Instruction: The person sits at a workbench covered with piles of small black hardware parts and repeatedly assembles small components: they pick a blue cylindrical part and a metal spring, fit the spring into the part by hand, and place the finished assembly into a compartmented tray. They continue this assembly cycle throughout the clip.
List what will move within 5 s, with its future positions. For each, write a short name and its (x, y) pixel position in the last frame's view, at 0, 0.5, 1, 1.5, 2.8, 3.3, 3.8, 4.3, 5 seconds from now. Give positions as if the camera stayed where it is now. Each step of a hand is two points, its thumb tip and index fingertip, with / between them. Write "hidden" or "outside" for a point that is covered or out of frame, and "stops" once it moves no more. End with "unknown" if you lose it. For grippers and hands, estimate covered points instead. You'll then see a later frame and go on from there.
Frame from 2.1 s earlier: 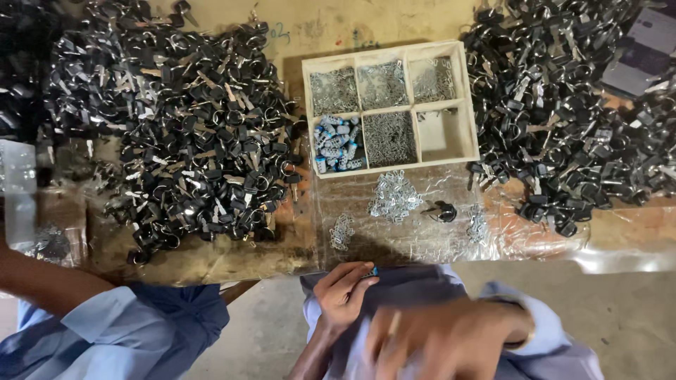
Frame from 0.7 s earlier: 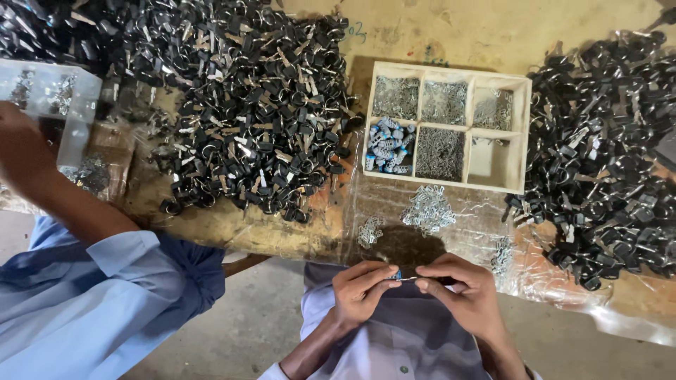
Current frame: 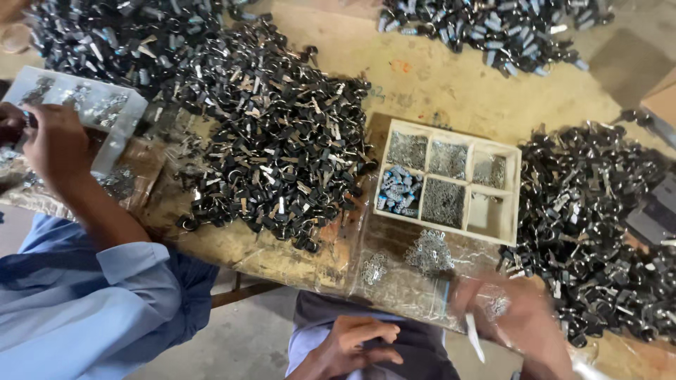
black-headed keys on a ring: hidden hidden (571, 316) (522, 296) (484, 265) stops
blue-tipped lock cylinder: hidden hidden hidden hidden (419, 192) (419, 197) (419, 198) (418, 200) (423, 209)
pile of small silver lock wafers: (430, 252) (430, 252) (430, 252) (430, 252) (420, 254) (418, 268) (432, 272) (420, 279) (423, 284)
left hand: (396, 360)/(394, 329) (402, 331)/(406, 310) (412, 208)/(412, 201) (405, 209)/(398, 202) (424, 201)/(429, 189) (422, 203)/(426, 193) (423, 206)/(427, 194) (421, 208)/(427, 196) (422, 216)/(426, 205)
right hand: (466, 315)/(461, 304) (572, 304)/(586, 279) (586, 309)/(589, 303) (500, 287)/(510, 280) (400, 296)/(422, 251) (404, 312)/(431, 257) (380, 323)/(404, 263) (401, 321)/(436, 262) (455, 336)/(506, 306)

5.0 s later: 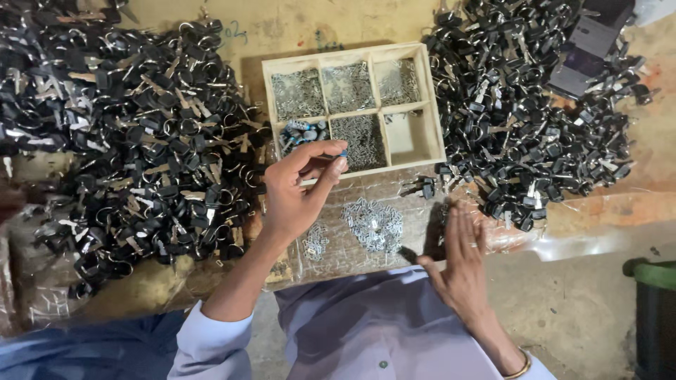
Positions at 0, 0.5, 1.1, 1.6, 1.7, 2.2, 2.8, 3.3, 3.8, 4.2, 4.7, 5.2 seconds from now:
blue-tipped lock cylinder: (338, 155) (337, 157) (334, 155) (334, 152) (335, 152) (337, 154) (328, 143) (333, 135) (341, 136) (343, 140) (344, 143) (349, 141)
left hand: (340, 164)/(339, 149) (338, 164)/(337, 148) (340, 164)/(337, 144) (340, 161)/(337, 144) (340, 161)/(337, 142) (342, 163)/(342, 144) (332, 152)/(329, 134) (334, 148)/(330, 127) (341, 152)/(334, 129) (343, 154)/(337, 132) (345, 154)/(338, 135) (346, 155)/(342, 137)
right hand: (419, 258)/(457, 210) (423, 257)/(442, 213) (397, 280)/(411, 242) (351, 287)/(360, 234) (340, 281)/(348, 222) (360, 261)/(363, 219) (359, 149)/(354, 131) (354, 138)/(357, 130) (362, 124)/(366, 115) (357, 136)/(351, 129) (358, 140)/(350, 132) (373, 130)/(368, 102)

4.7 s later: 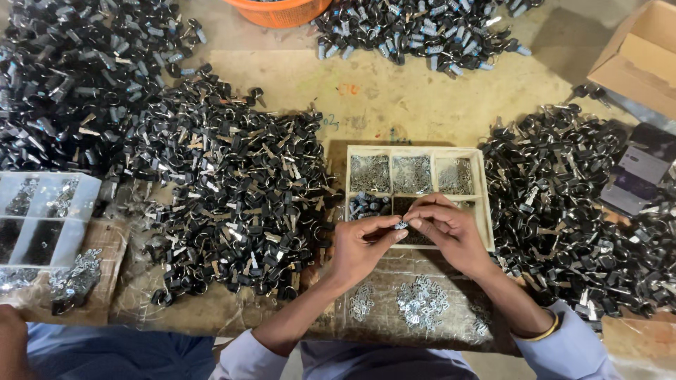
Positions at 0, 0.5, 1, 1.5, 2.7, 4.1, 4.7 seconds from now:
left hand: (401, 234)/(397, 217) (402, 236)/(401, 219) (402, 238)/(401, 223) (404, 239)/(402, 223) (400, 238)/(398, 225) (402, 241)/(400, 230) (403, 243)/(402, 232)
right hand: (415, 224)/(408, 217) (428, 217)/(427, 194) (411, 233)/(404, 226) (414, 235)/(406, 228) (424, 217)/(430, 210) (415, 236)/(409, 225) (421, 235)/(415, 225)

